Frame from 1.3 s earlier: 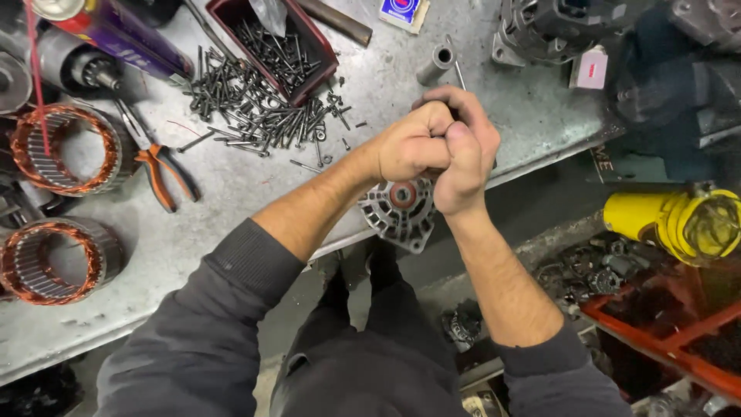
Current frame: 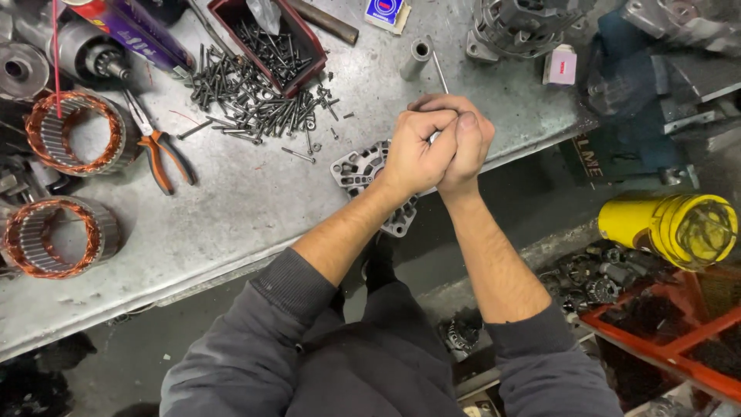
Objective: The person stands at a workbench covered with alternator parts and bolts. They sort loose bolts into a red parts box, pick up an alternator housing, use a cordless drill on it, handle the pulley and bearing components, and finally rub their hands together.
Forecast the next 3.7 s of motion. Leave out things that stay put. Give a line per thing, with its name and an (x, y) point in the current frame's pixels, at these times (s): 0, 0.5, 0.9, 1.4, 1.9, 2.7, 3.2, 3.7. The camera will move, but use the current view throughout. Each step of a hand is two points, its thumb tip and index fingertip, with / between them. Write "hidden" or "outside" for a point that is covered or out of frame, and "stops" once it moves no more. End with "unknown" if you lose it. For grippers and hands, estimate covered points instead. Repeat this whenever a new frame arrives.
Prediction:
dark-handled screwdriver with metal end cap: hidden (407, 168) (404, 172) (434, 148) (456, 164) hidden hidden hidden
left hand: (456, 125)/(455, 137) (412, 195)/(411, 153) (384, 234)/(393, 149) (422, 163)/(414, 108) (478, 188)/(485, 160) (460, 162)/(445, 137) (464, 196)/(478, 166) (435, 176)/(443, 150)
right hand: (465, 119)/(426, 110) (421, 169)/(417, 144) (418, 162)/(419, 149) (424, 157)/(413, 149) (448, 158)/(432, 153) (409, 166)/(409, 170) (433, 152)/(433, 144) (423, 135)/(461, 105)

